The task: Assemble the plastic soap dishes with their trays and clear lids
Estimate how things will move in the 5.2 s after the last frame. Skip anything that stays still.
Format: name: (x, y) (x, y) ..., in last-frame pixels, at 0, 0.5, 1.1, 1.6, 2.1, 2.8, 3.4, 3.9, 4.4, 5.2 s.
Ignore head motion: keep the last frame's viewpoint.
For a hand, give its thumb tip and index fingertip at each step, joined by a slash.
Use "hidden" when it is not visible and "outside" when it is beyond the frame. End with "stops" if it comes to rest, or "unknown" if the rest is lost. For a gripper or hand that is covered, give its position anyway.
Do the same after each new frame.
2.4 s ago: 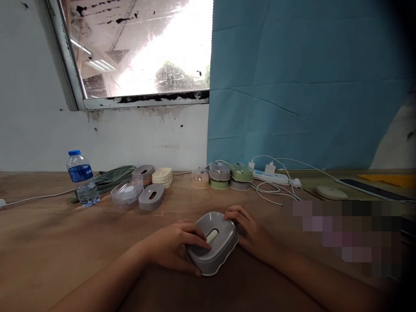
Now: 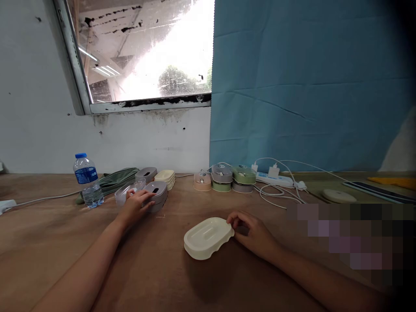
cream soap tray: (208, 237) (207, 238) (215, 234) (170, 165) (168, 168) (165, 172) stops
pink soap dish: (202, 183) (202, 183) (202, 183) (202, 183) (202, 183) (204, 189) (201, 228) (206, 247) stops
clear plastic lid: (202, 177) (202, 177) (202, 177) (202, 177) (202, 177) (204, 182) (200, 216) (189, 212) (191, 211) (177, 201)
cream soap tray: hidden hidden hidden hidden hidden hidden (201, 224) (207, 244) stops
left hand: (154, 201)/(157, 196) (152, 203)/(155, 197) (202, 262)/(207, 253) (170, 172)/(170, 171) unknown
right hand: (235, 230)/(229, 227) (236, 231)/(228, 227) (234, 225)/(229, 216) (236, 232)/(231, 230) (236, 234)/(231, 233) (237, 234)/(231, 232) (233, 236)/(226, 233) (236, 257)/(218, 250) stops

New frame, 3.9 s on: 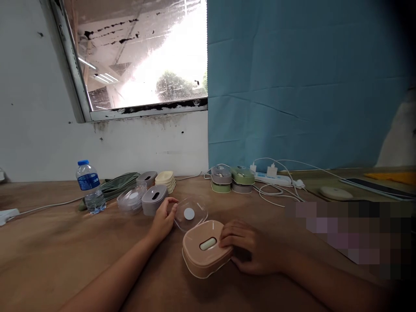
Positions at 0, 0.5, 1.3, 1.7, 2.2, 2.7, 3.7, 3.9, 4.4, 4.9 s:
pink soap dish: (207, 248) (208, 247) (208, 248) (208, 247) (210, 236) (210, 230) (157, 184) (154, 190) stops
clear plastic lid: (190, 214) (192, 213) (178, 203) stops
cream soap tray: (208, 244) (208, 244) (208, 244) (208, 244) (209, 232) (211, 240) (211, 243) (211, 242) (211, 244) (224, 222)
left hand: (178, 204)/(179, 204) (186, 231)/(188, 228) (176, 214)/(183, 212) (178, 214)/(184, 207) (198, 260)/(207, 245) (196, 247)/(197, 235) (156, 198)/(160, 192) (154, 200)/(158, 193) (154, 201)/(157, 194) (170, 214)/(180, 209)
right hand: (237, 256)/(219, 250) (238, 255)/(220, 250) (236, 255)/(222, 249) (236, 254)/(221, 248) (235, 242)/(220, 231) (236, 229)/(229, 230) (238, 238)/(228, 239) (237, 238)/(228, 240) (238, 241)/(226, 238) (234, 237)/(232, 229)

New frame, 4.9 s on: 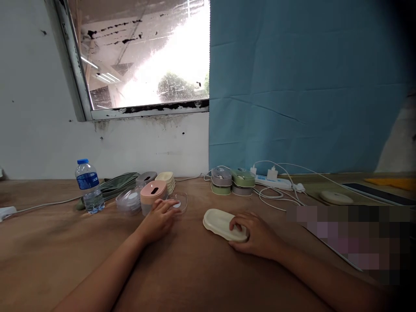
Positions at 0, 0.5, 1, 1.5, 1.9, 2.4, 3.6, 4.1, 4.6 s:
cream soap tray: (224, 225) (218, 223) (200, 194) (198, 188) stops
gray soap dish: (221, 179) (221, 179) (221, 179) (221, 179) (221, 179) (220, 178) (201, 233) (208, 229) (218, 241)
clear plastic lid: (221, 172) (221, 172) (221, 172) (221, 172) (221, 172) (220, 172) (200, 223) (207, 218) (213, 227)
cream soap tray: hidden hidden hidden hidden hidden hidden (200, 233) (207, 227) (216, 234)
left hand: (170, 215)/(180, 211) (169, 218)/(180, 214) (169, 216)/(180, 215) (169, 217)/(179, 213) (170, 217)/(178, 213) (172, 216)/(180, 214) (186, 251)/(193, 217) (201, 241)/(199, 215) (211, 231)/(205, 220)
right hand: (234, 241)/(232, 232) (242, 237)/(228, 231) (197, 205)/(196, 200) (193, 198)/(193, 194) (200, 203)/(196, 195) (215, 187)/(215, 172) (224, 255)/(212, 235) (231, 240)/(216, 221) (230, 242)/(219, 215)

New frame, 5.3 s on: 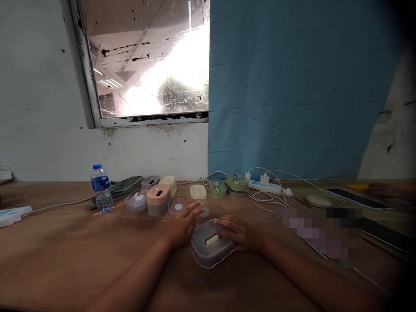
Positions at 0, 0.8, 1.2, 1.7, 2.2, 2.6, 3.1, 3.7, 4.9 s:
gray soap dish: (213, 244) (213, 248) (211, 260) (210, 258) (215, 251) (227, 243) (224, 243) (222, 245) (215, 230)
clear plastic lid: (207, 213) (204, 214) (208, 215) (184, 201) (179, 205) stops
cream soap tray: (213, 240) (212, 244) (211, 256) (210, 253) (214, 246) (226, 240) (223, 240) (222, 241) (214, 230)
left hand: (194, 219)/(204, 210) (191, 226)/(202, 224) (191, 221)/(201, 213) (175, 210)/(186, 202) (176, 210)/(183, 209) (177, 210)/(181, 210) (177, 212)/(181, 211) (210, 269)/(221, 250) (209, 244)/(211, 233)
right hand: (225, 244)/(218, 235) (226, 249)/(220, 243) (225, 260)/(218, 254) (224, 258)/(218, 251) (230, 256)/(220, 244) (247, 269)/(233, 244) (244, 265)/(234, 246) (251, 262)/(238, 250) (248, 266)/(235, 242)

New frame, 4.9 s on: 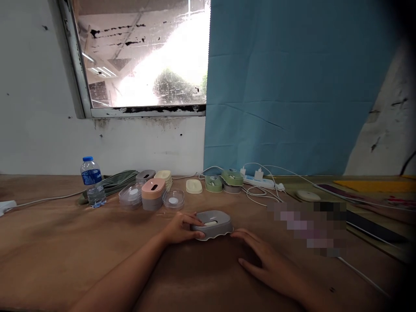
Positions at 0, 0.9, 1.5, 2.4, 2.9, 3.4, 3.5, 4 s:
gray soap dish: (211, 224) (209, 220) (201, 198) (181, 176) (176, 183) stops
cream soap tray: (211, 224) (208, 240) (208, 240) (205, 236) (203, 237) (207, 235) stops
left hand: (205, 238)/(207, 228) (200, 227)/(202, 220) (204, 225)/(206, 218) (197, 225)/(202, 226) (201, 234)/(205, 227) (201, 235)/(206, 230) (201, 235)/(206, 230) (203, 259)/(207, 242)
right hand: (243, 259)/(231, 236) (241, 260)/(228, 240) (209, 222)/(209, 220) (183, 175)/(186, 175) (181, 181)/(183, 181) (191, 190)/(191, 187) (192, 191)/(192, 188) (189, 192)/(189, 188)

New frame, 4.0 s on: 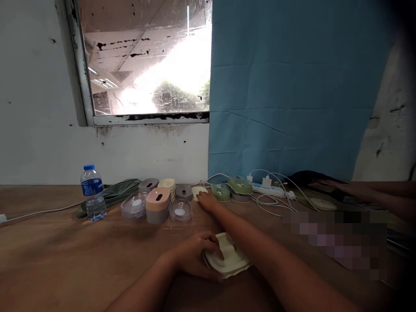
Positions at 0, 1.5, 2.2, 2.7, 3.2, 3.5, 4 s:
cream soap tray: (227, 255) (199, 191) stops
green soap dish: (221, 193) (221, 193) (221, 194) (230, 236) (232, 238) stops
clear plastic lid: (221, 188) (221, 188) (220, 189) (231, 227) (228, 225) (232, 207) (213, 204)
left hand: (222, 284)/(225, 262) (177, 212)/(185, 216) (179, 213)/(187, 218) (201, 236)/(204, 217) (216, 250)/(209, 217) (212, 238)/(212, 217) (203, 227)/(215, 225)
right hand: (196, 202)/(195, 197) (200, 199)/(200, 195) (218, 196)/(218, 191) (242, 243)/(238, 230) (239, 239)/(232, 217) (249, 212)/(244, 206) (252, 205)/(248, 214)

